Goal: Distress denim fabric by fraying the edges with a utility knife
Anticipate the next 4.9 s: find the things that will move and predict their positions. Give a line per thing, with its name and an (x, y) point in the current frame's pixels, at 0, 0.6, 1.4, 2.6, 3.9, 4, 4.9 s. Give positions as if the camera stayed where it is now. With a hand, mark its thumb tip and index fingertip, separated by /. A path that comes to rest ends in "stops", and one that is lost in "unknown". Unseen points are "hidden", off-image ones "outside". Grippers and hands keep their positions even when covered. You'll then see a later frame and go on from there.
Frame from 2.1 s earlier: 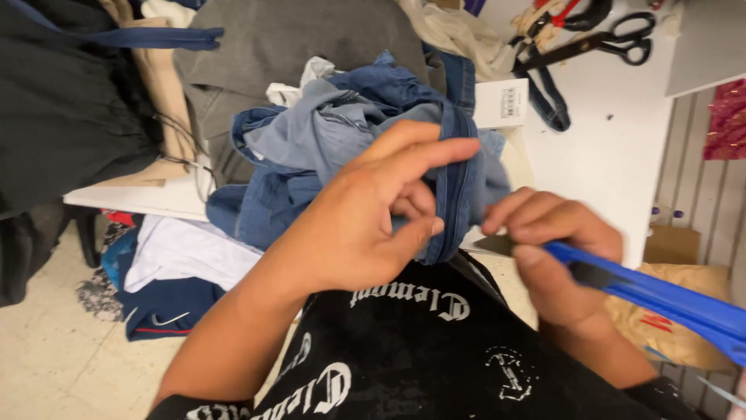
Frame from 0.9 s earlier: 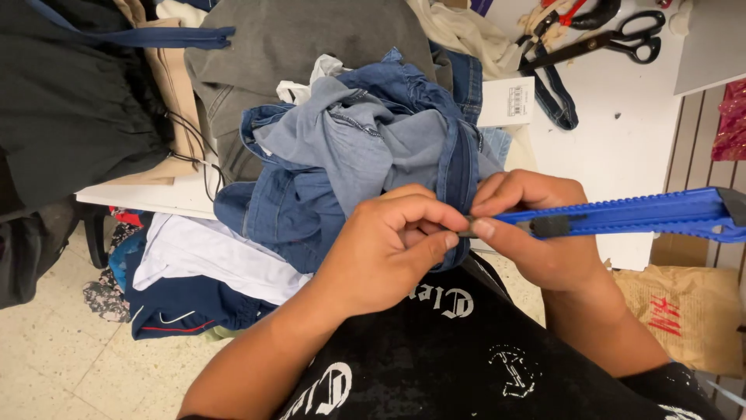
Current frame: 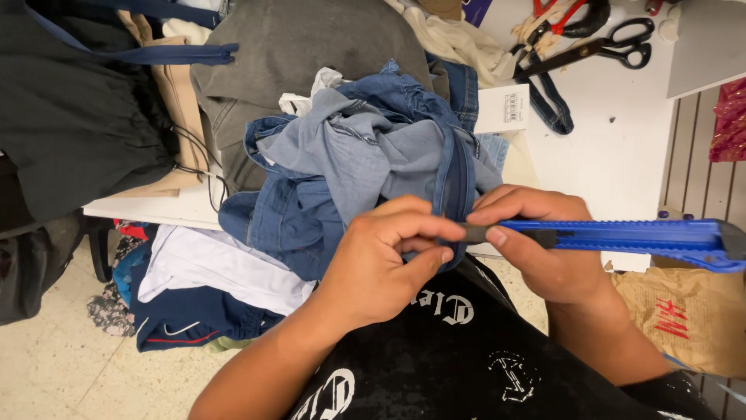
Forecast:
blue utility knife: (618, 237) (679, 273) (669, 281) (635, 232) outside (745, 265) (608, 235)
blue denim garment: (356, 169) (365, 166) (365, 161) (364, 178) (474, 178) (455, 182) (326, 183)
left hand: (448, 251)/(464, 235) (490, 232)/(525, 168) (459, 249)/(509, 186) (472, 201)/(460, 236) (576, 213)/(597, 244) (557, 218)/(571, 254) (451, 201)/(434, 224)
right hand: (488, 230)/(473, 221) (551, 224)/(546, 204) (591, 248)/(568, 234) (501, 170)/(548, 156) (636, 214)/(666, 211) (633, 220)/(661, 214) (466, 185)/(497, 173)

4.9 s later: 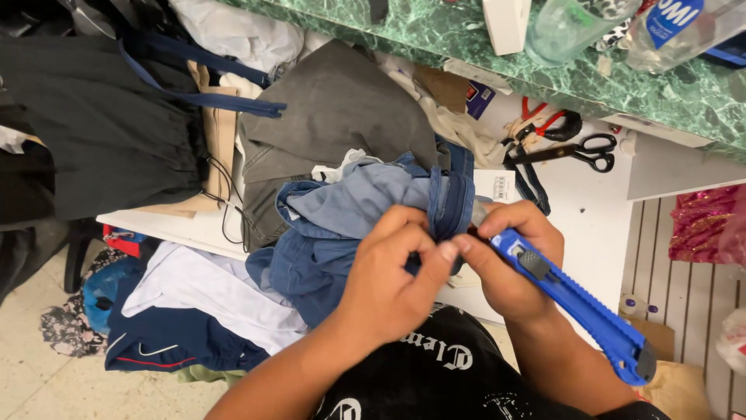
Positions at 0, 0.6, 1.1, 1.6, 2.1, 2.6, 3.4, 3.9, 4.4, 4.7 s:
blue utility knife: (567, 294) (595, 272) (571, 249) (537, 289) (541, 299) (549, 304) (576, 307) (534, 278) (640, 254) (628, 235)
blue denim garment: (350, 222) (361, 207) (358, 197) (368, 187) (358, 198) (363, 194) (355, 198) (358, 190) (422, 205) (415, 210)
left hand: (450, 249)/(433, 267) (423, 228)/(431, 248) (434, 216)/(435, 237) (452, 203)/(461, 228) (463, 215)/(468, 241) (448, 216)/(448, 247) (437, 231)/(429, 255) (444, 205)/(447, 199) (397, 200)/(405, 183) (381, 214)/(386, 206)
right hand: (461, 240)/(485, 234) (483, 218)/(514, 208) (465, 219)/(493, 210) (493, 247)/(487, 241) (495, 247)/(515, 239) (512, 262)/(529, 253) (514, 264)/(529, 259) (468, 207)/(499, 207) (595, 170)/(621, 177) (579, 153)/(602, 162)

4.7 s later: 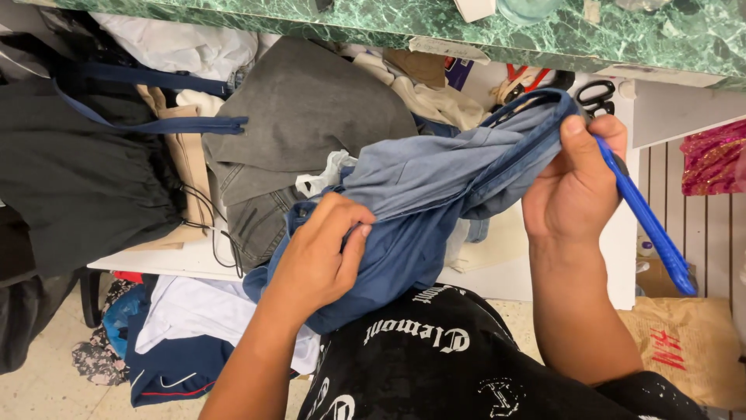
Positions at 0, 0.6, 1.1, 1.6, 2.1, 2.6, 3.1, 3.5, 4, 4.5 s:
blue utility knife: (639, 208) (693, 185) (565, 223) (550, 246) (577, 288) (539, 314) (544, 316) (541, 330) (576, 325) (553, 340)
blue denim garment: (402, 216) (404, 208) (372, 204) (361, 210) (363, 209) (357, 213) (359, 218) stops
left hand: (366, 229)/(370, 219) (296, 227)/(306, 230) (384, 253)/(376, 253) (427, 187)/(426, 229) (411, 186)/(426, 214) (426, 215)/(435, 246) (424, 231)/(429, 266) (425, 244)/(428, 279) (420, 258)/(412, 294) (422, 264)/(412, 295)
right hand: (573, 123)/(600, 129) (597, 82)/(634, 88) (459, 170)/(483, 155) (446, 197)/(474, 193) (480, 216)/(506, 207) (475, 265)/(504, 249) (472, 260)/(495, 252) (472, 269)/(489, 270) (498, 283)/(511, 274) (481, 284)/(497, 282)

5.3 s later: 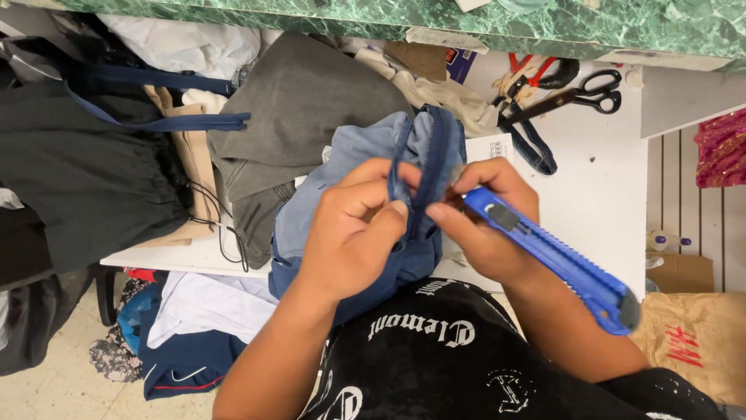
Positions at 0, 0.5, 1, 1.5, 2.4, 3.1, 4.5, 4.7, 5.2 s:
blue utility knife: (545, 251) (547, 247) (556, 238) (569, 309) (521, 295) (552, 295) (561, 297) (556, 298) (558, 282)
blue denim garment: (361, 204) (362, 203) (367, 206) (377, 202) (367, 203) (361, 204) (365, 205) (367, 205) (383, 213)
left hand: (400, 209)/(398, 232) (411, 204)/(405, 236) (418, 216)/(415, 245) (387, 199)/(404, 213) (411, 217)/(421, 250) (412, 228)/(417, 264) (402, 238)/(396, 280) (404, 238)/(397, 279) (375, 232)/(373, 264)
right hand: (439, 210)/(465, 188) (431, 205)/(461, 197) (436, 210)/(470, 199) (508, 278)/(491, 254) (459, 248)/(481, 243) (492, 257)/(507, 246) (488, 260)/(503, 251) (480, 256)/(494, 252) (471, 252)/(460, 247)

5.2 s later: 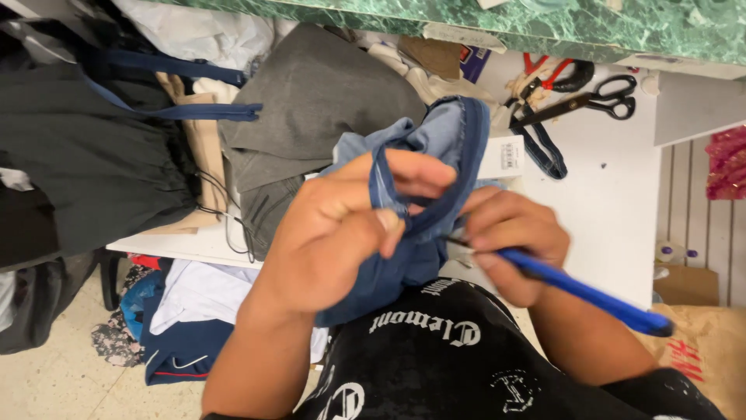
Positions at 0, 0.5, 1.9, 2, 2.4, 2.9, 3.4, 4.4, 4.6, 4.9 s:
blue utility knife: (571, 287) (523, 268) (538, 335) (539, 319) (538, 305) (544, 318) (551, 317) (524, 261) (519, 270) (509, 279)
blue denim garment: (396, 210) (387, 187) (379, 195) (378, 195) (373, 195) (366, 191) (369, 197) stops
left hand: (390, 228)/(386, 260) (408, 224)/(398, 229) (418, 216)/(427, 244) (421, 219)/(429, 248) (422, 225)/(432, 255) (407, 245)/(408, 276) (395, 255)/(407, 271) (413, 223)/(401, 240) (400, 210)/(388, 236) (394, 212)/(379, 241)
right hand: (483, 253)/(472, 247) (435, 189)/(469, 190) (474, 286)/(455, 276) (477, 271)/(469, 257) (473, 263)/(498, 254) (473, 267)/(488, 263) (479, 275)/(501, 267) (429, 201)/(455, 201) (425, 208)/(454, 210) (420, 220)/(449, 220)

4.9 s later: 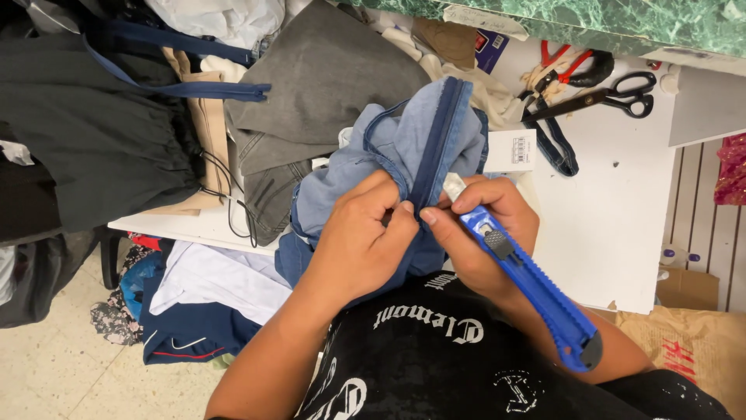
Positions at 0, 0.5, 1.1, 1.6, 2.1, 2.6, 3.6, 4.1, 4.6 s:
blue utility knife: (522, 274) (483, 274) (485, 250) (555, 314) (522, 285) (520, 286) (558, 286) (547, 294) (546, 235)
blue denim garment: (379, 187) (381, 192) (383, 194) (388, 199) (383, 192) (383, 193) (387, 196) (383, 197) (390, 206)
left hand: (408, 200)/(390, 229) (400, 199)/(395, 222) (399, 180)/(407, 201) (409, 182)/(411, 200) (425, 193)/(427, 202) (420, 206)/(424, 222) (404, 224)/(439, 209) (401, 232)/(437, 219) (381, 187)/(415, 163)
right hand: (432, 210)/(463, 211) (415, 206)/(437, 209) (416, 191)/(441, 191) (454, 267)/(476, 245) (467, 233)/(488, 223) (457, 230)/(479, 224) (486, 249)/(500, 241) (479, 249)/(492, 246) (482, 184)/(488, 166)

